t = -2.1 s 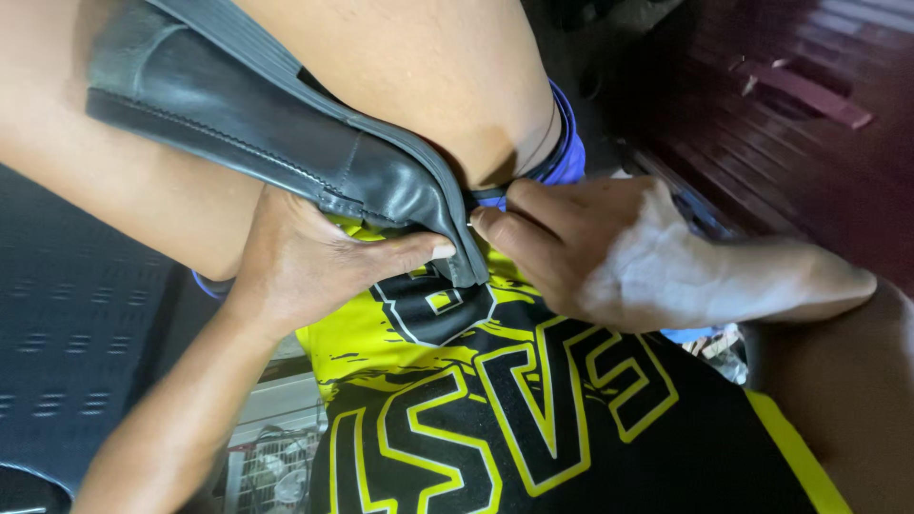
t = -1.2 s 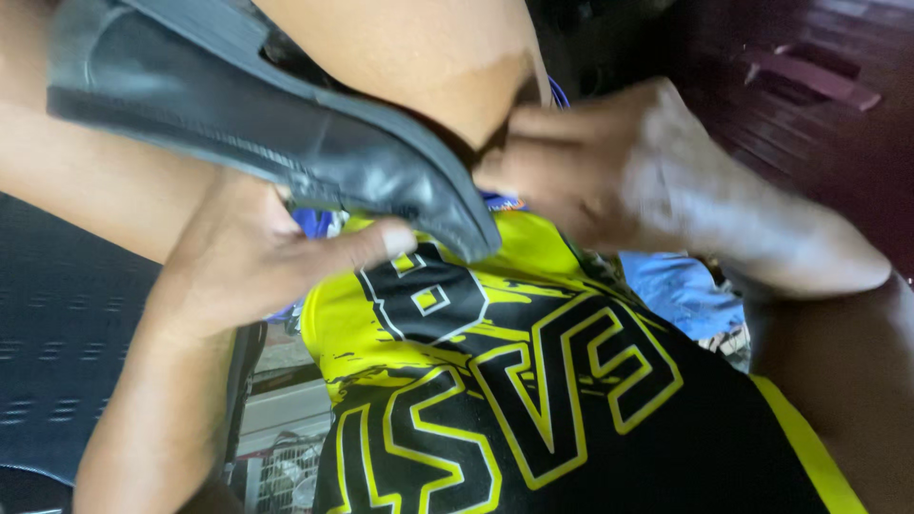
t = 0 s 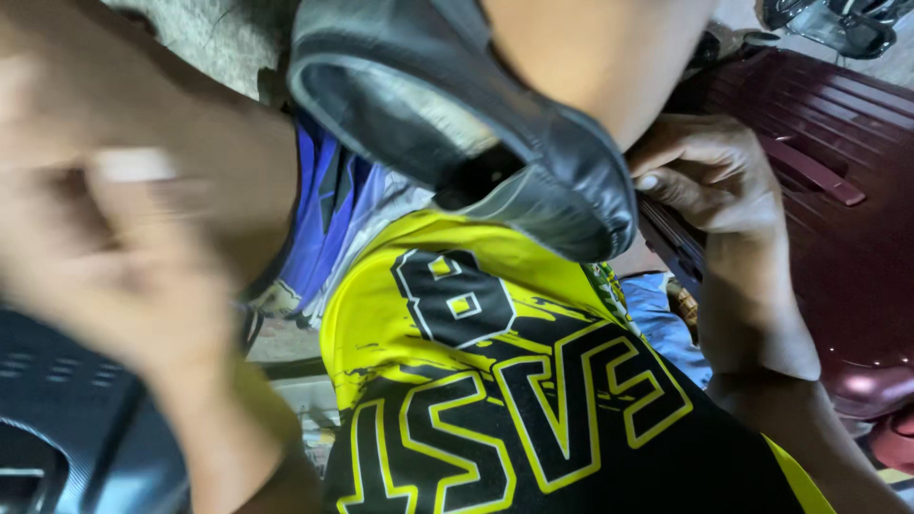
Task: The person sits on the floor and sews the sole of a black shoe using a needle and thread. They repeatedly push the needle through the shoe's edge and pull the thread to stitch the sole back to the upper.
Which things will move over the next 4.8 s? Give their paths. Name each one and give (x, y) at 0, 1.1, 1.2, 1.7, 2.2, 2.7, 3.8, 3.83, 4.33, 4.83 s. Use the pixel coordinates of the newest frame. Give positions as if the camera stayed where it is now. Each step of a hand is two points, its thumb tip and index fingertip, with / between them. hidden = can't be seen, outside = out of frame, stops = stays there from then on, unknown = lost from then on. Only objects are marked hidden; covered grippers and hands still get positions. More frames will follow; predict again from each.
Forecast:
black leather shoe: (464, 121) (463, 126) (443, 120) (397, 134) (393, 134) (390, 131) (402, 157) (401, 158) (395, 156) (414, 145)
black thread: hidden hidden hidden hidden (615, 160) (614, 161) hidden hidden (591, 193) hidden
left hand: (132, 169)/(129, 154) (449, 175)/(457, 157) (437, 172)/(450, 171) (397, 190)/(426, 171) (410, 197)/(434, 175) (428, 201)/(437, 176) (406, 207)/(424, 181) (405, 205)/(423, 181) (363, 217)/(375, 200) (653, 247)/(650, 197)
right hand: (634, 179)/(625, 177) (618, 191)/(609, 181) (614, 179)/(603, 175) (619, 214)/(588, 185) (610, 221)/(578, 191) (591, 219)/(577, 197) (563, 239)/(628, 215) (565, 238)/(628, 212) (628, 190)/(705, 172) (630, 230)/(707, 200)

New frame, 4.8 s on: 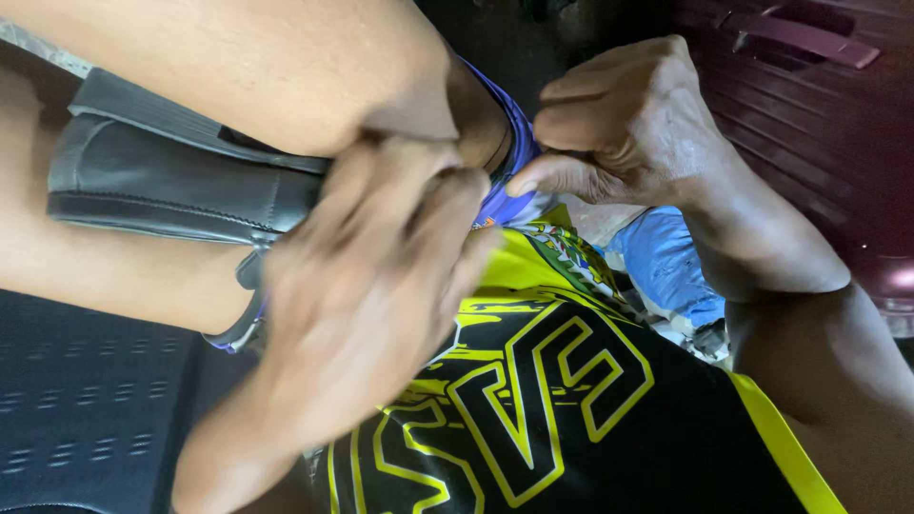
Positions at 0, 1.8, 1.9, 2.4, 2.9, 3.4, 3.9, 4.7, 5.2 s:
black leather shoe: (243, 183) (243, 183) (243, 183) (243, 183) (247, 192) (241, 195) (251, 203) (253, 206) (256, 215)
sewing awl needle: hidden hidden hidden (529, 189) (484, 229) (476, 232) (463, 223) (503, 180) (533, 148)
black thread: hidden (404, 204) (410, 197) (454, 135) (466, 137) (135, 270) (125, 277) (85, 309) (91, 307)
left hand: (488, 235)/(459, 182) (467, 277)/(421, 68) (471, 275)/(421, 65) (259, 295)/(129, 245) (285, 262)/(296, 223) (68, 317)/(73, 307) (19, 310)/(31, 302) (251, 260)/(259, 260) (254, 286)/(273, 259)

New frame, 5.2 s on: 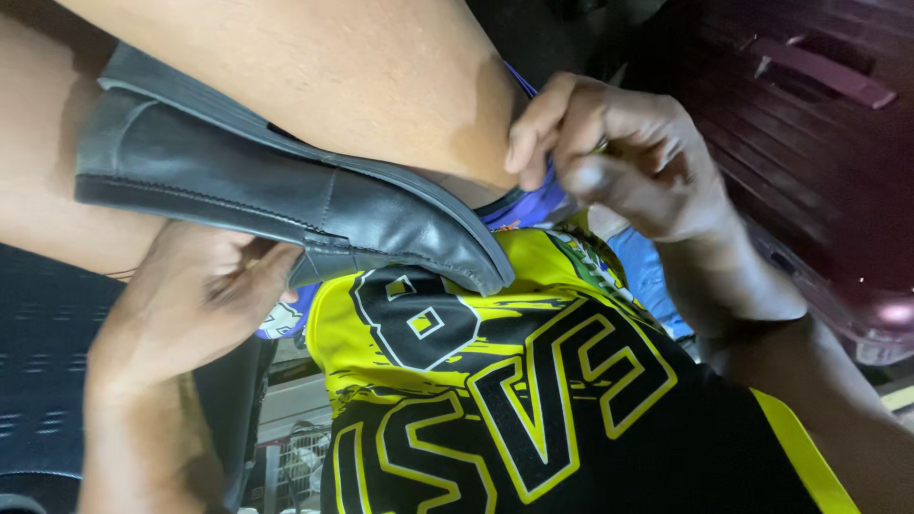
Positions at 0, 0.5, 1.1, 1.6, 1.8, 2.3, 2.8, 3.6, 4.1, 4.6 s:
black leather shoe: (293, 186) (297, 197) (284, 168) (220, 172) (210, 106) (50, 42) outside outside outside outside
sewing awl needle: (600, 146) (465, 102) (492, 83) hidden hidden hidden hidden hidden hidden outside
left hand: (291, 256)/(310, 231) (305, 232)/(302, 213) (360, 241)/(362, 204) (209, 138)/(196, 115) (206, 57)/(179, 49) outside/(126, 69) unknown
right hand: (571, 195)/(566, 203) (426, 133)/(472, 175) (473, 139)/(487, 176) (325, 34)/(237, 63) outside/(153, 66) outside outside outside outside outside

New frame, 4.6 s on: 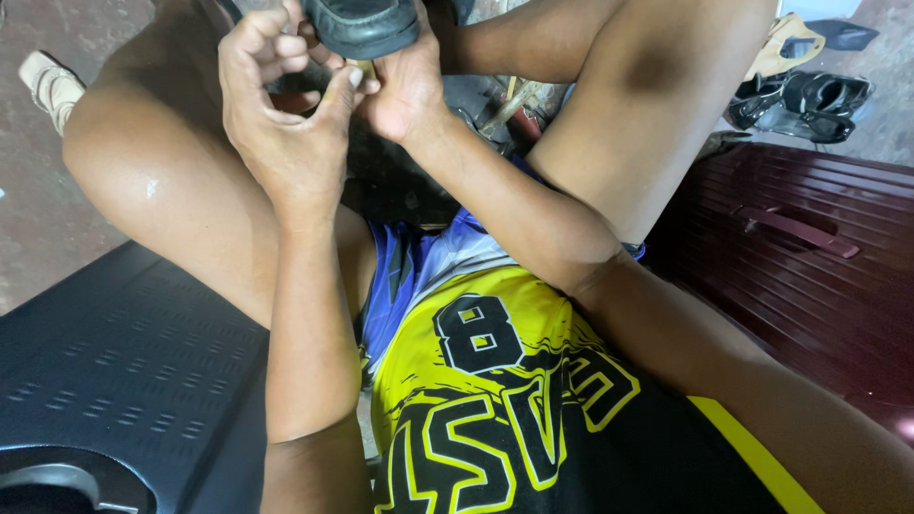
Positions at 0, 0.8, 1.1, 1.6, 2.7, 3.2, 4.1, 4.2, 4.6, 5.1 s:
black leather shoe: (361, 20) (359, 39) (344, 53) (347, 66) (356, 90) (354, 94) (343, 69) (347, 71) (362, 66) (362, 68)
left hand: (357, 68)/(291, 29) (346, 80)/(357, 92) (362, 79)/(384, 94) (396, 91)/(396, 104) (391, 131)/(392, 116) (387, 122)/(389, 113) (338, 93)/(382, 91) (340, 92)/(383, 91) (368, 103)/(408, 92) (364, 95)/(408, 96)
right hand: outside/(332, 7) outside/(325, 43) outside/(364, 69) (399, 4)/(319, 57) (431, 22)/(360, 64) (426, 30)/(363, 74) (405, 32)/(312, 75) (402, 29)/(298, 63) (397, 46)/(314, 79) (389, 48)/(316, 83)

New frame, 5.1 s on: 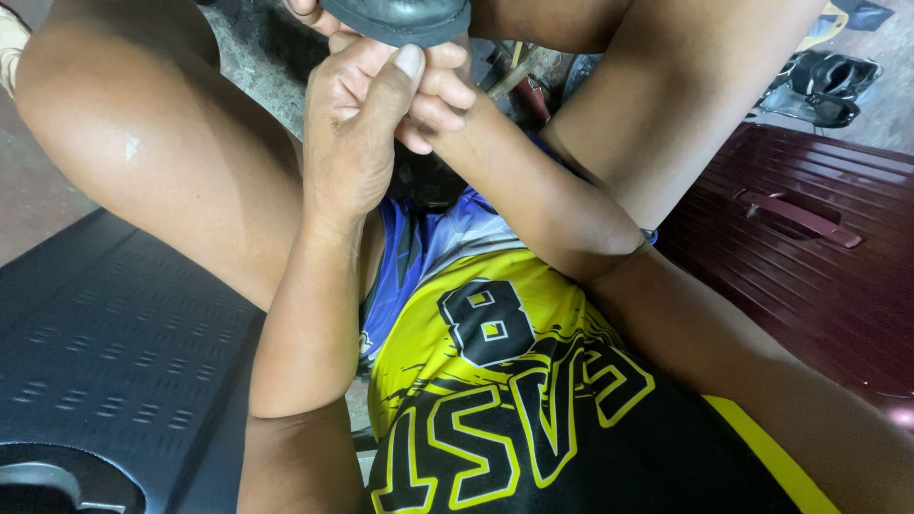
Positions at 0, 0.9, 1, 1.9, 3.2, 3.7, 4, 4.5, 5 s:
black leather shoe: (397, 17) (424, 32) (429, 34) (460, 38) (395, 38) (398, 24) (400, 14) (393, 1) outside
left hand: (406, 49)/(451, 55) (431, 57)/(459, 74) (438, 58)/(466, 78) (432, 42)/(467, 51) (318, 20)/(366, 28) (426, 56)/(341, 6) (413, 37)/(331, 0) (417, 55)/outside (412, 62)/outside
right hand: outside/(336, 29) (419, 11)/(398, 49) (426, 14)/(401, 51) (442, 17)/(401, 64) outside unknown

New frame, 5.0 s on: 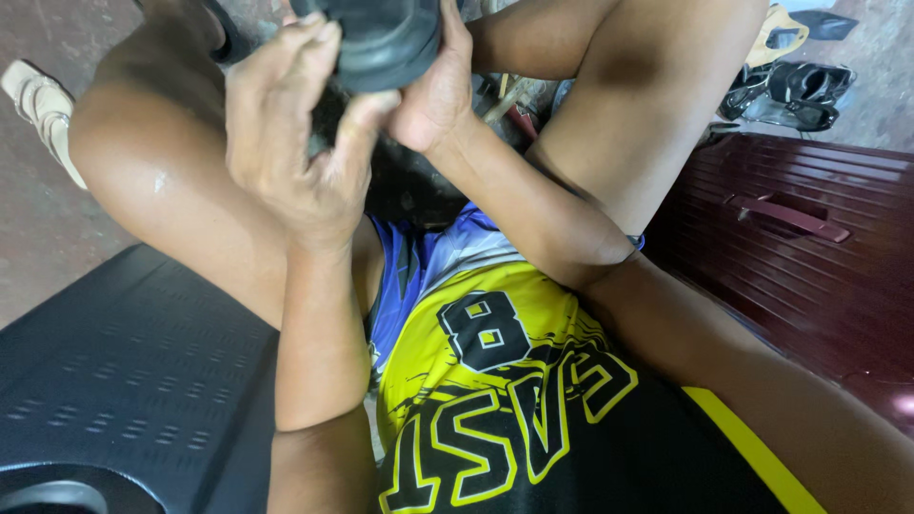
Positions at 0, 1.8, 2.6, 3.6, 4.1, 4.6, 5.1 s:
black leather shoe: (383, 34) (299, 137) (311, 91) (339, 141) (357, 149) (374, 152) (400, 145)
sewing awl needle: hidden (509, 50) hidden hidden hidden (435, 253) (490, 215)
black thread: hidden hidden hidden (534, 188) (432, 202) (535, 161) (546, 242)
left hand: (395, 88)/(329, 33) (232, 160)/(230, 105) (275, 83)/(287, 71) (252, 205)/(212, 45) (325, 234)/(301, 60) (368, 237)/(345, 101) (440, 220)/(427, 178)
right hand: outside (462, 70)/(466, 81) unknown

